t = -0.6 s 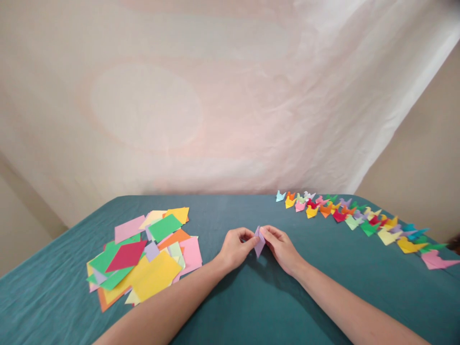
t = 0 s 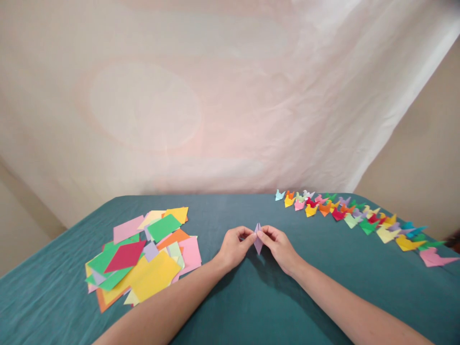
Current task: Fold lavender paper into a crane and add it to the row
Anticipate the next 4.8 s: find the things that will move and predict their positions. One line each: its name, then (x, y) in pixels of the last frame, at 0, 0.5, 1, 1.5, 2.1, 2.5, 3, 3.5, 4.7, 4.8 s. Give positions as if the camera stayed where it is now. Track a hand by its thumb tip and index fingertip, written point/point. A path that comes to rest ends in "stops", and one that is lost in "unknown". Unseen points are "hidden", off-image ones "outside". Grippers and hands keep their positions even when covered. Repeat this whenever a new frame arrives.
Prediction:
lavender folded origami paper: (258, 240) (255, 236) (256, 237) (253, 232) (253, 230) (252, 228) (250, 229) (254, 237) (256, 242) (256, 242)
left hand: (257, 235)/(256, 239) (253, 233)/(253, 236) (254, 233)/(253, 237) (251, 229)/(250, 233) (251, 228)/(250, 232) (250, 227)/(249, 231) (249, 225)/(248, 229) (252, 233)/(248, 228) (256, 250)/(256, 249) (256, 249)/(257, 249)
right hand: (259, 232)/(258, 237) (259, 231)/(257, 237) (258, 233)/(258, 239) (253, 240)/(258, 248) (253, 241)/(253, 247) (251, 240)/(255, 248) (255, 240)/(260, 251) (262, 243)/(255, 242) (265, 249)/(257, 248) (265, 249)/(257, 248)

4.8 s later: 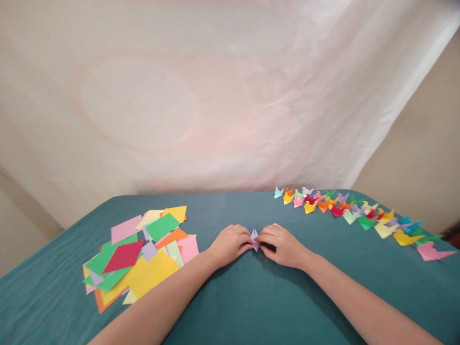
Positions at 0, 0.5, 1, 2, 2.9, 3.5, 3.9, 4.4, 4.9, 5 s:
right hand: (264, 247)/(256, 246) (262, 247)/(257, 248) (259, 240)/(258, 246) (258, 238)/(261, 242) (258, 236)/(261, 242) (258, 237)/(260, 241) (258, 237)/(261, 240) (267, 245)/(253, 242) (265, 250)/(255, 246) (265, 250)/(255, 247)

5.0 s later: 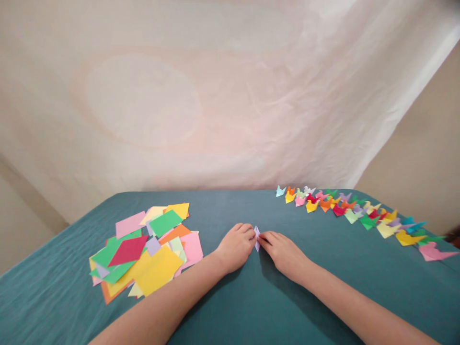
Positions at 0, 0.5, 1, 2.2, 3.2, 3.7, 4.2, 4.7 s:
left hand: (254, 245)/(257, 243) (253, 244)/(256, 241) (254, 246)/(255, 242) (250, 244)/(257, 242) (249, 242)/(260, 235) (247, 241)/(259, 231) (253, 234)/(255, 230) (256, 239)/(253, 233)

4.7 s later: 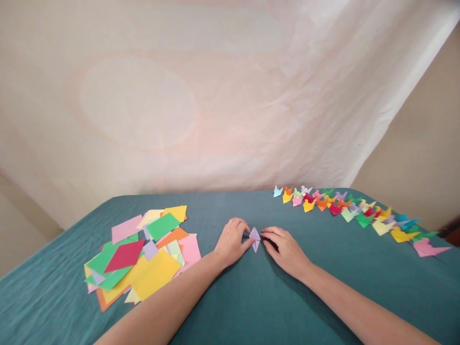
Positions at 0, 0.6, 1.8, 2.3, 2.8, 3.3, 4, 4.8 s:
lavender folded origami paper: (254, 240) (259, 238) (260, 236) (264, 234) (266, 241) (261, 244) stops
left hand: (254, 241)/(251, 234) (257, 240)/(256, 240) (262, 237)/(260, 239) (261, 235)/(258, 237) (263, 248)/(267, 241) (256, 246)/(258, 249) (258, 249)/(259, 250) (257, 241)/(254, 245)
right hand: (267, 242)/(260, 237) (264, 239)/(262, 241) (264, 244)/(265, 247) (267, 240)/(267, 244) (273, 244)/(268, 248) (264, 247)/(265, 253) (264, 247)/(261, 250) (264, 243)/(265, 250)

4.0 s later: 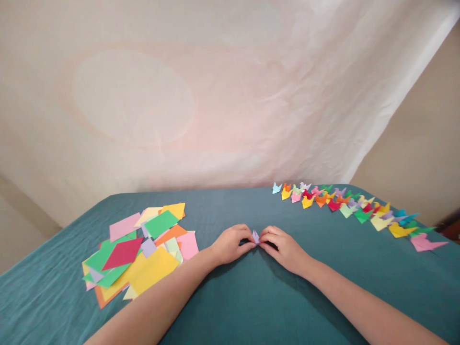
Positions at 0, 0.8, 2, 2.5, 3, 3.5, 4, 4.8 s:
left hand: (256, 246)/(257, 247) (255, 238)/(252, 241) (254, 240)/(252, 239) (257, 241)/(260, 238) (253, 248)/(262, 242) (250, 249)/(260, 241) (251, 250)/(260, 240) (252, 255)/(258, 243)

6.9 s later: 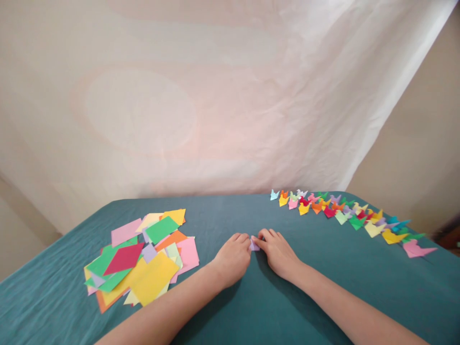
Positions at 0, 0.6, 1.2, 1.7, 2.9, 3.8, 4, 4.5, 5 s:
left hand: (250, 257)/(252, 252) (245, 243)/(248, 239) (253, 250)/(253, 248) (251, 252)/(254, 251) (252, 248)/(254, 250) (253, 248)/(254, 250) (254, 249)/(254, 250) (254, 249)/(256, 250) (257, 249)/(259, 252)
right hand: (262, 245)/(252, 242) (259, 244)/(258, 245) (257, 251)/(259, 249) (257, 252)/(257, 253) (261, 244)/(252, 238) (259, 243)/(250, 240) (259, 244)/(250, 241) (258, 246)/(252, 245) (262, 246)/(258, 249)

